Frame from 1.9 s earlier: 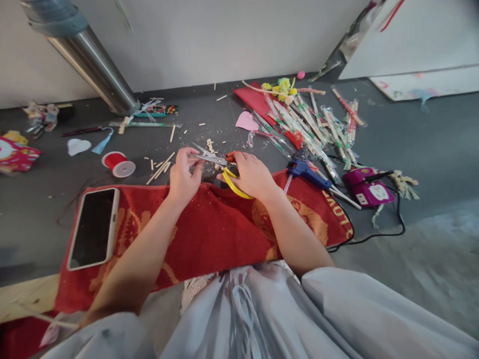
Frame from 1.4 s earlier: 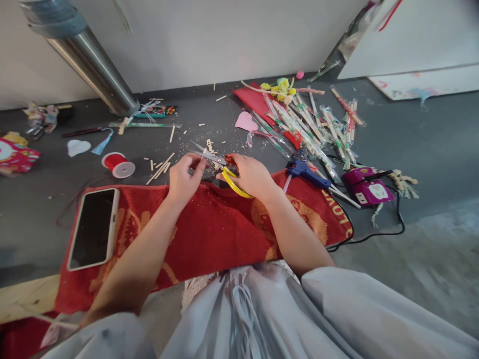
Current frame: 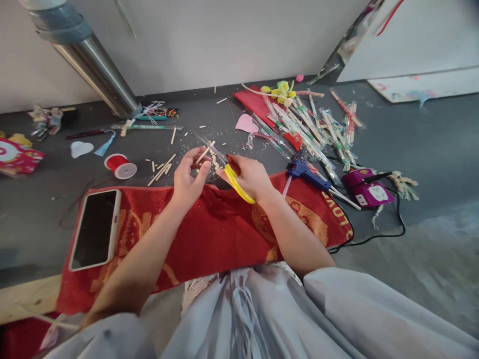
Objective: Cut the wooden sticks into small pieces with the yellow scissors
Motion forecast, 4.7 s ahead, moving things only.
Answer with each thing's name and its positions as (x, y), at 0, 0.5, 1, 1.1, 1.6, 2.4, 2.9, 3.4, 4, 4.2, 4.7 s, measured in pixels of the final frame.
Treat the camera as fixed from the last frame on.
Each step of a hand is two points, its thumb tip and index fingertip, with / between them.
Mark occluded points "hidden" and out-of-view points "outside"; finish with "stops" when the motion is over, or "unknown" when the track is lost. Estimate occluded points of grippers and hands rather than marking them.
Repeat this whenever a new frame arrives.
wooden stick: (205, 152) (206, 144) (203, 146) (206, 144) (205, 153) (207, 157) (208, 157) (207, 159) (208, 159) (208, 158) (214, 143)
left hand: (208, 163)/(206, 151) (235, 196)/(224, 157) (234, 195)/(226, 160) (234, 194)/(224, 158) (201, 160)/(201, 161) (200, 166)/(205, 167) (201, 166)/(205, 167) (203, 165)/(204, 169) (202, 168)/(206, 169) (204, 167)/(207, 167) (234, 196)/(226, 159)
right hand: (214, 170)/(227, 171) (216, 161)/(224, 180) (212, 163)/(224, 180) (215, 161)/(225, 180) (213, 172)/(226, 163) (209, 177)/(224, 164) (213, 177)/(225, 165) (209, 179)/(225, 164) (210, 180)/(224, 165) (211, 178)/(224, 165) (215, 163)/(224, 174)

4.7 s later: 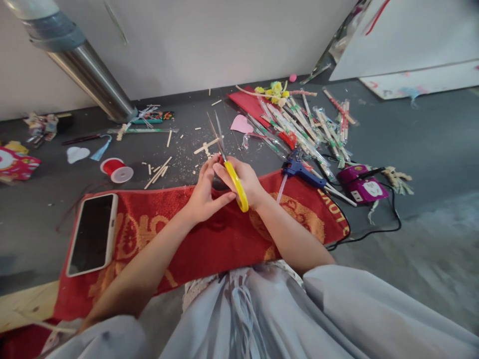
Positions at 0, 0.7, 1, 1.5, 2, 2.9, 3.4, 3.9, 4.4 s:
yellow-handled scissors: (226, 163) (222, 164) (221, 161) (231, 159) (221, 168) (221, 171) (220, 172) (221, 172) (229, 159)
wooden stick: (208, 145) (202, 147) (202, 146) (212, 143) (204, 159) (203, 161) (204, 162) (204, 163) (212, 147)
left hand: (230, 196)/(222, 160) (236, 204)/(223, 161) (234, 202)/(222, 161) (207, 176)/(198, 152) (202, 166)/(202, 166) (203, 166)/(205, 172) (205, 169)/(202, 181) (200, 172)/(202, 180) (184, 152)/(192, 168)
right hand: (210, 164)/(220, 175) (206, 165)/(217, 178) (206, 164)/(218, 178) (216, 162)/(228, 162) (212, 173)/(227, 162) (206, 185)/(222, 167) (206, 186)/(223, 168) (210, 179)/(224, 168) (217, 163)/(229, 165)

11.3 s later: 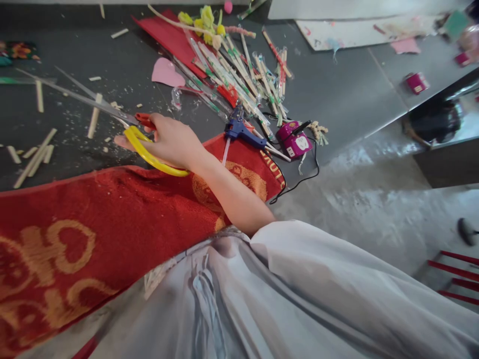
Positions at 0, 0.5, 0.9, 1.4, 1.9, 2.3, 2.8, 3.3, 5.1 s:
yellow-handled scissors: (131, 127) (137, 124) (139, 130) (136, 139) (139, 141) (139, 141) (134, 151) (133, 154) (145, 107)
wooden stick: (94, 116) (97, 112) (99, 120) (100, 134) (105, 136) (104, 137) (94, 152) (101, 153) hidden
right hand: (102, 135)/(141, 136) (109, 134)/(144, 133) (112, 141)/(146, 139) (118, 151)/(142, 137) (119, 152)/(145, 134) (119, 153)/(146, 132) (114, 164)/(139, 140) (115, 168)/(139, 147) unknown

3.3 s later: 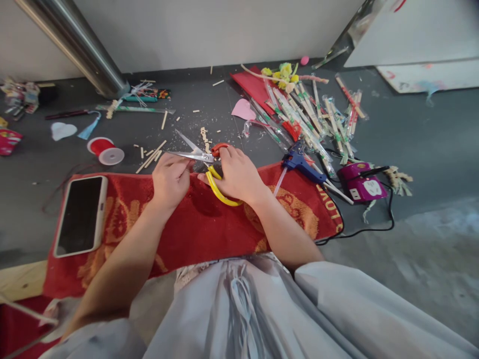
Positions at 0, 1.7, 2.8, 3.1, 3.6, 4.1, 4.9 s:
yellow-handled scissors: (211, 164) (233, 132) (229, 139) (219, 151) (217, 156) stops
wooden stick: (192, 159) hidden (214, 124) (201, 145) (199, 151) stops
left hand: (186, 166)/(194, 170) (256, 173)/(236, 131) (203, 148)/(186, 129) (200, 149)/(200, 147) (199, 151)/(198, 154) stops

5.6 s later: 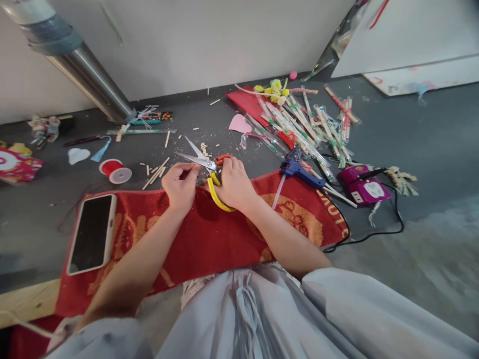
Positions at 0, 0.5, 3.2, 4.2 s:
yellow-handled scissors: (213, 171) (213, 170) (207, 157) (208, 154)
wooden stick: (198, 166) (197, 163) (190, 141) hidden
right hand: (204, 178)/(218, 166) (205, 179)/(217, 164) (195, 174)/(207, 183) unknown

